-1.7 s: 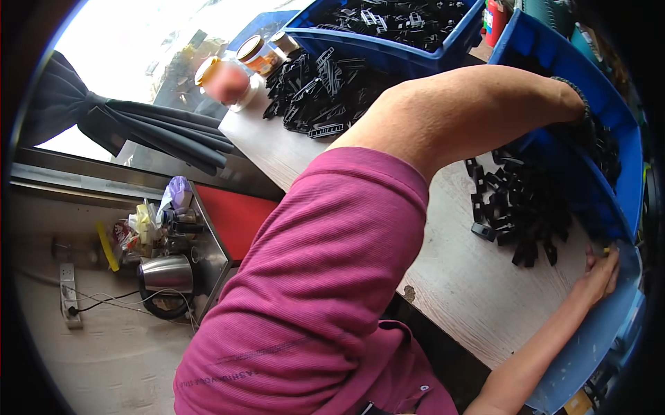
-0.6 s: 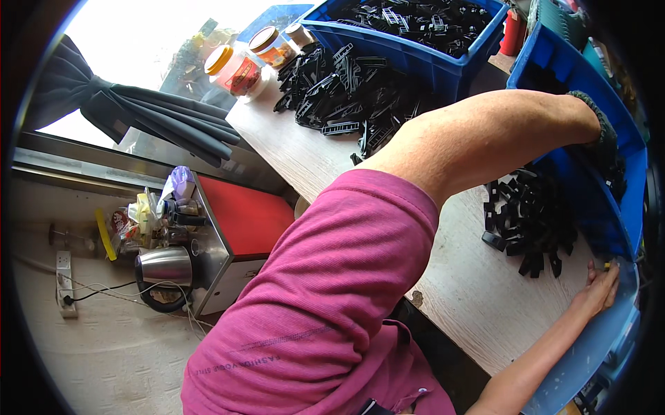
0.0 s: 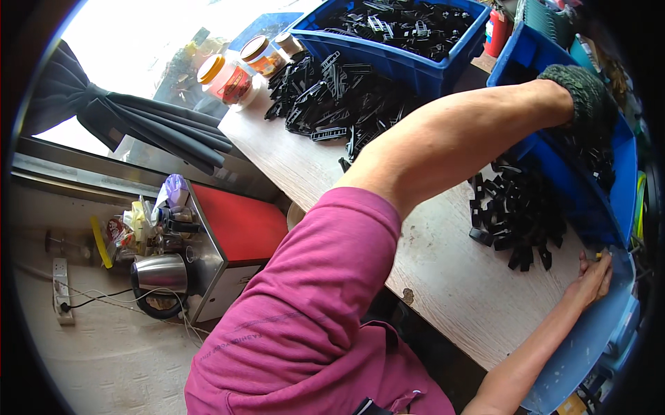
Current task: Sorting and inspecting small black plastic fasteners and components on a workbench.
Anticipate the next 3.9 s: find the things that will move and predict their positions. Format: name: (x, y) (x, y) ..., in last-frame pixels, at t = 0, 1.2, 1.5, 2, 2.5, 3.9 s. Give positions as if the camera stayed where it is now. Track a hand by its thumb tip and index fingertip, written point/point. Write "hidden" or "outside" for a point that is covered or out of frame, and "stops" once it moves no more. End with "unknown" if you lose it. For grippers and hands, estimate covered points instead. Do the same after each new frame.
handful of black plastic clips: (587, 140) (530, 231) hidden hidden hidden hidden
left hand: (597, 149)/(598, 129) (539, 219)/(558, 205) (570, 201)/(586, 188) (589, 183)/(602, 183) (605, 178)/(605, 160) (604, 156)/(607, 150)

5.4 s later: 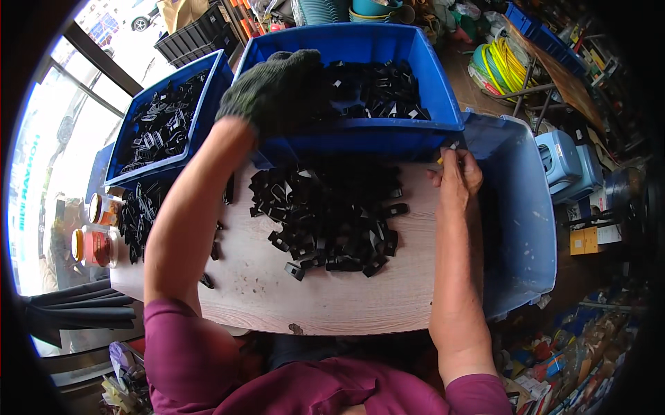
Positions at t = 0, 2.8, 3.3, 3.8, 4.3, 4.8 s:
cigarette in yellow holder: (445, 157) (460, 156) (474, 170) (449, 158) stops
handful of black plastic clips: hidden hidden hidden (315, 91) (330, 193) hidden
left hand: (322, 88)/(315, 58) (332, 93)/(336, 96) (377, 112)/(399, 104) (337, 80)/(350, 60) (337, 176)/(341, 149) (324, 177)/(331, 155)
right hand: (448, 146)/(446, 154) (465, 144)/(462, 153) (477, 158)/(476, 168) (450, 147)/(448, 155) (448, 141)/(447, 149) (448, 141)/(446, 151)

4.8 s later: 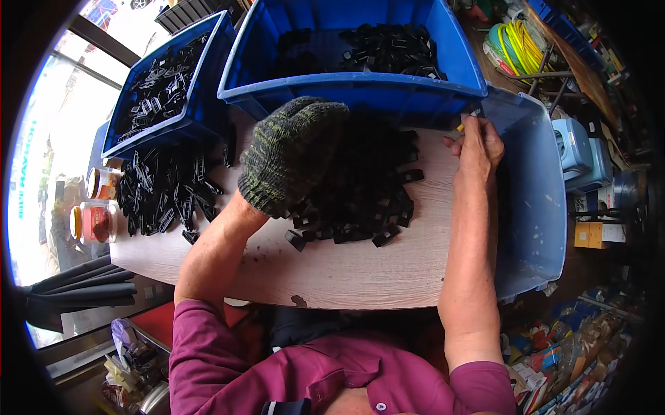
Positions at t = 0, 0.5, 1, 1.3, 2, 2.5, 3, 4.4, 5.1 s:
handful of black plastic clips: hidden hidden hidden hidden hidden hidden hidden (407, 30) (361, 164)
left hand: (335, 137)/(344, 113) (357, 110)/(365, 88) (351, 117)/(377, 84) (356, 127)/(380, 100) (438, 60)/(440, 48) (432, 85)/(441, 83) (418, 76)/(431, 64) (411, 37)/(409, 20) (371, 157)/(383, 122)

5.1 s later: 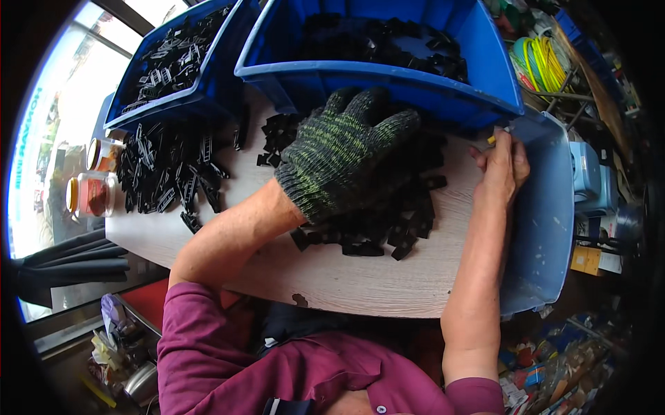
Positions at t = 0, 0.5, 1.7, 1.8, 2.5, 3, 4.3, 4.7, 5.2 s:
left hand: (396, 160)/(415, 125) (385, 86)/(401, 50) (437, 51)/(431, 47) (422, 42)/(415, 39) (444, 42)/(439, 35) (429, 46)/(420, 30) (366, 150)/(371, 109) (287, 188)/(288, 174) (297, 249)/(295, 234)
right hand: (499, 126)/(495, 136) (496, 130)/(492, 136) (509, 133)/(500, 135) (503, 128)/(494, 131) (512, 135)/(503, 139) (502, 126)/(496, 137) (499, 126)/(495, 133) (504, 128)/(498, 135) (503, 122)/(500, 132)

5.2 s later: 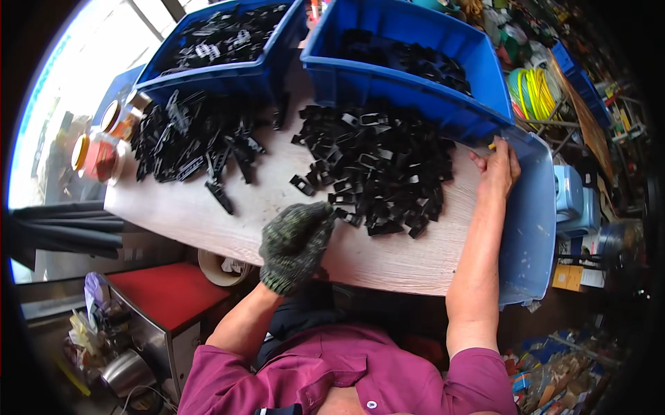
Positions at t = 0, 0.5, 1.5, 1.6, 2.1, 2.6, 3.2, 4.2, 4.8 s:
cigarette in yellow holder: (494, 145) (502, 155) (380, 239) (376, 243) (343, 253) (282, 307) outside outside outside
short black plastic clip: hidden hidden (325, 209) (325, 209) (325, 209) (325, 209) (325, 209) (341, 199) (336, 221)
left hand: (324, 223)/(326, 208) (340, 217)/(339, 199) (368, 256)/(366, 237) (366, 256)/(361, 240) (339, 260)/(337, 248) (279, 326)/(284, 308) outside (329, 211)/(326, 198) (323, 230)/(330, 216)
right hand: (497, 135)/(494, 143) (508, 144)/(504, 152) (374, 237)/(377, 238) (370, 241)/(372, 240) (358, 252)/(362, 247) (379, 230)/(381, 229) (341, 199)/(351, 203) (348, 196)/(351, 202) (341, 210)/(332, 225)

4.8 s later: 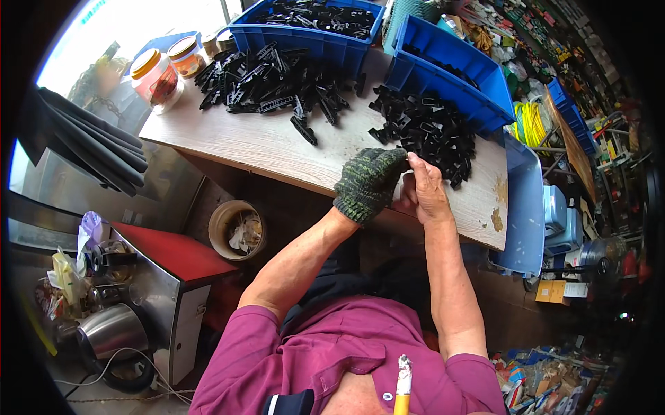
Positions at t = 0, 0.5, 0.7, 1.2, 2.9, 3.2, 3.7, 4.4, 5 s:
short black plastic clip: (406, 162) (410, 163) (410, 165) (409, 165) (485, 178) hidden hidden hidden hidden
long black plastic fastener: (303, 131) (303, 130) (303, 130) (304, 130) (482, 177) hidden hidden hidden hidden
short black plastic clip: (378, 135) (378, 135) (378, 135) (378, 135) hidden (381, 133) (396, 155) (410, 166) (413, 166)
left hand: (394, 169)/(404, 156) (310, 138)/(301, 124) (295, 136)/(294, 125) (297, 137)/(294, 128) (375, 142)/(379, 135) (376, 137)/(374, 133) (385, 147)/(384, 140) (329, 128)/(339, 112) (344, 124)/(344, 117)
right hand: (412, 153)/(400, 168) (419, 153)/(410, 171) (419, 155)/(410, 173) (419, 155)/(410, 172) (494, 175)/(485, 191) (508, 180)/(501, 186) (399, 158)/(397, 155) (418, 157)/(410, 170) (421, 158)/(412, 169)

